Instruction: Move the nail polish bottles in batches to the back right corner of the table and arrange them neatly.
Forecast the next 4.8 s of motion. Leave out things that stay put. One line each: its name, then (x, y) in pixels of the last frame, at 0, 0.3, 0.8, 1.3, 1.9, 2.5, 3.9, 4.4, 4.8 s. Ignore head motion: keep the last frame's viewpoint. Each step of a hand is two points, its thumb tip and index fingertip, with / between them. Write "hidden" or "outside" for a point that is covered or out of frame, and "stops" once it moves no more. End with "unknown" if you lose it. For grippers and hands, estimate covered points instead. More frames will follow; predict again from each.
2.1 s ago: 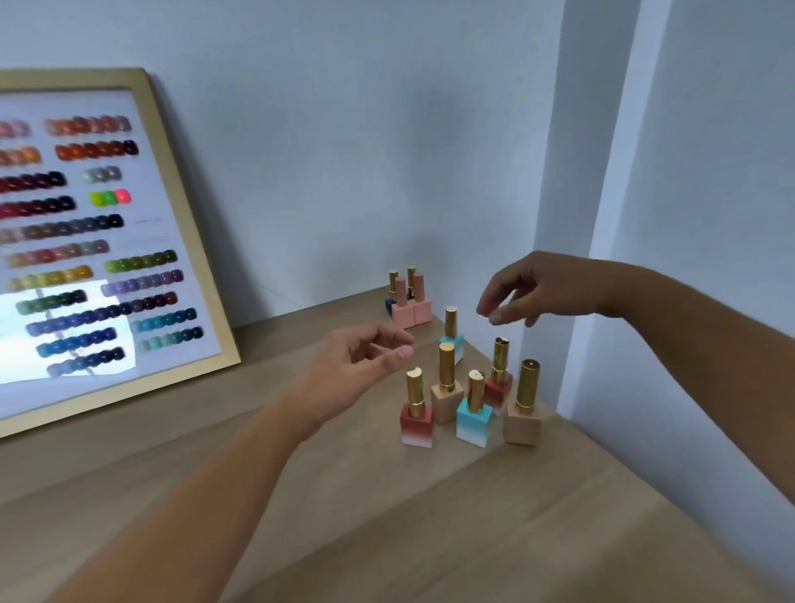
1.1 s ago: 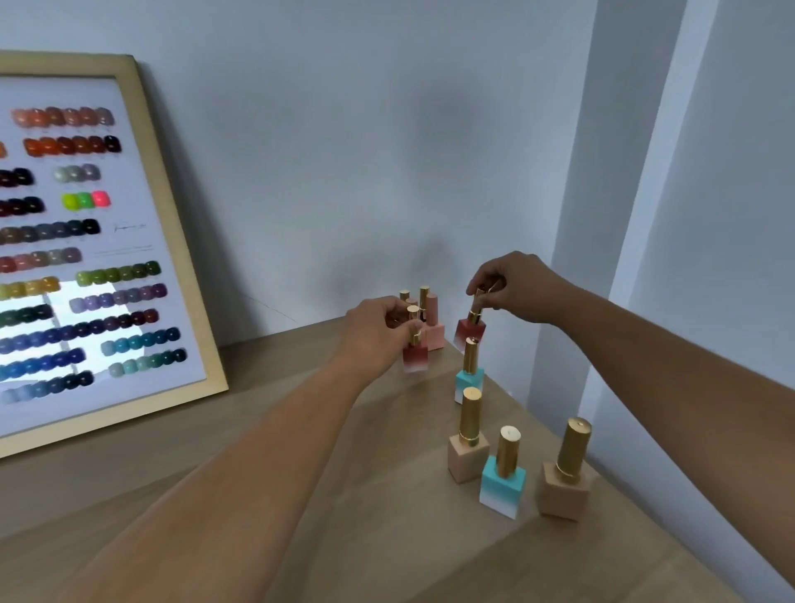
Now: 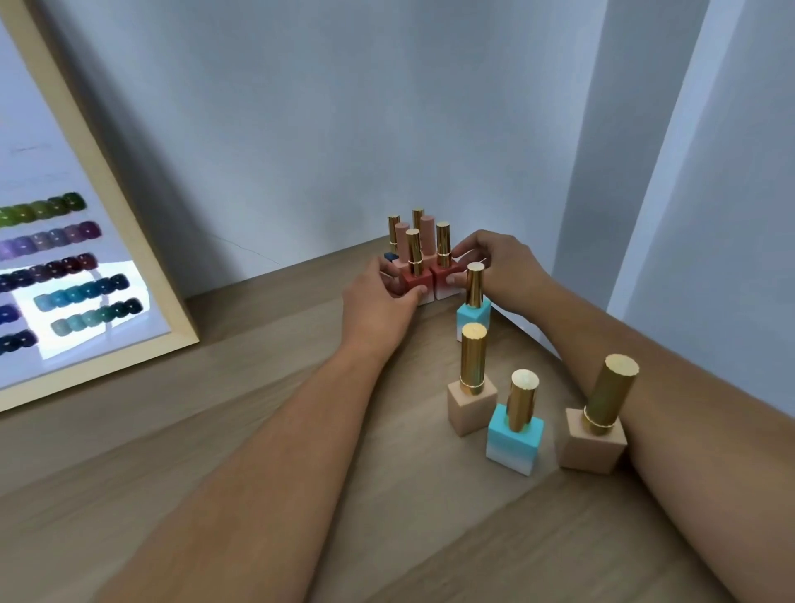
red gradient nail polish bottle: (417, 272) (415, 269) (414, 268) (398, 260) stops
red gradient nail polish bottle: (445, 265) (441, 264) (440, 262) (436, 250) stops
turquoise gradient nail polish bottle: (515, 428) (515, 428) (515, 428) (515, 428) (515, 428) (458, 440) (420, 278) stops
turquoise gradient nail polish bottle: (473, 308) (473, 308) (473, 308) (473, 308) (473, 308) (481, 312) (448, 274) (446, 271) (444, 268)
left hand: (425, 284)/(403, 274) (422, 281)/(403, 270) (420, 279)/(401, 270) (404, 303)/(390, 297) (555, 480)/(519, 391) (469, 469)/(462, 433) (427, 291)/(394, 260) (433, 291)/(401, 255) (431, 287)/(405, 255)
right hand: (443, 281)/(449, 255) (442, 279)/(447, 255) (439, 274)/(447, 252) (487, 258)/(491, 243) (483, 290)/(453, 267) (476, 292)/(460, 281) (456, 285)/(453, 249) (451, 288)/(437, 249) (445, 286)/(428, 256)

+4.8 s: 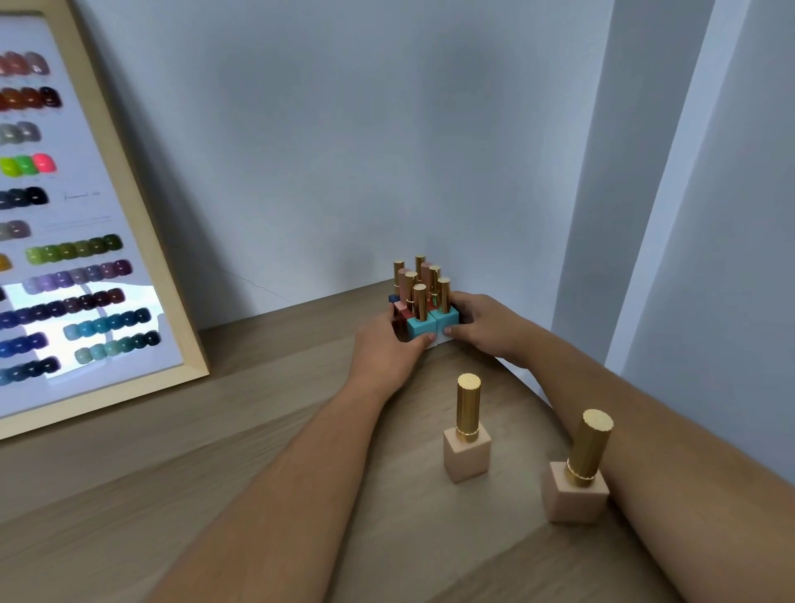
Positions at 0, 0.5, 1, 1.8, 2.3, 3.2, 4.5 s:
turquoise gradient nail polish bottle: (421, 320) (413, 309) (408, 306) (400, 305) stops
turquoise gradient nail polish bottle: (445, 313) (437, 303) (432, 301) (425, 297) stops
beige nail polish bottle: (467, 436) (467, 436) (467, 436) (467, 436) (452, 414) (414, 318) (408, 307)
beige nail polish bottle: (579, 477) (579, 477) (579, 477) (579, 477) (519, 416) (442, 313) (431, 303)
left hand: (432, 331)/(408, 299) (423, 320)/(404, 291) (419, 317)/(399, 290) (484, 476)/(459, 411) (453, 424)/(447, 404) (413, 325)/(402, 312) (409, 316)/(391, 307)
right hand: (445, 331)/(430, 301) (435, 321)/(421, 292) (432, 318)/(422, 285) (621, 448)/(588, 409) (512, 432)/(509, 400) (445, 319)/(443, 296) (438, 312)/(435, 287)

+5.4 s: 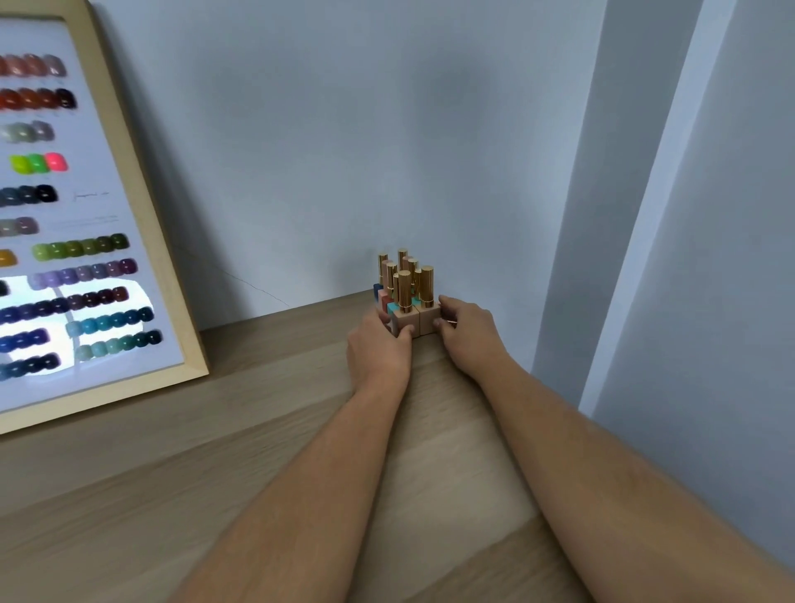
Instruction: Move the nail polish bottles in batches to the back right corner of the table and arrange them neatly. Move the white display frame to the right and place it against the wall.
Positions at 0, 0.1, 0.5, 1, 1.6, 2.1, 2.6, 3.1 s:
left hand: (408, 323)/(388, 315) (402, 330)/(386, 322) (271, 380)/(256, 367) outside unknown
right hand: (437, 320)/(437, 296) (437, 322)/(443, 293) (363, 359)/(373, 317) outside outside outside outside outside

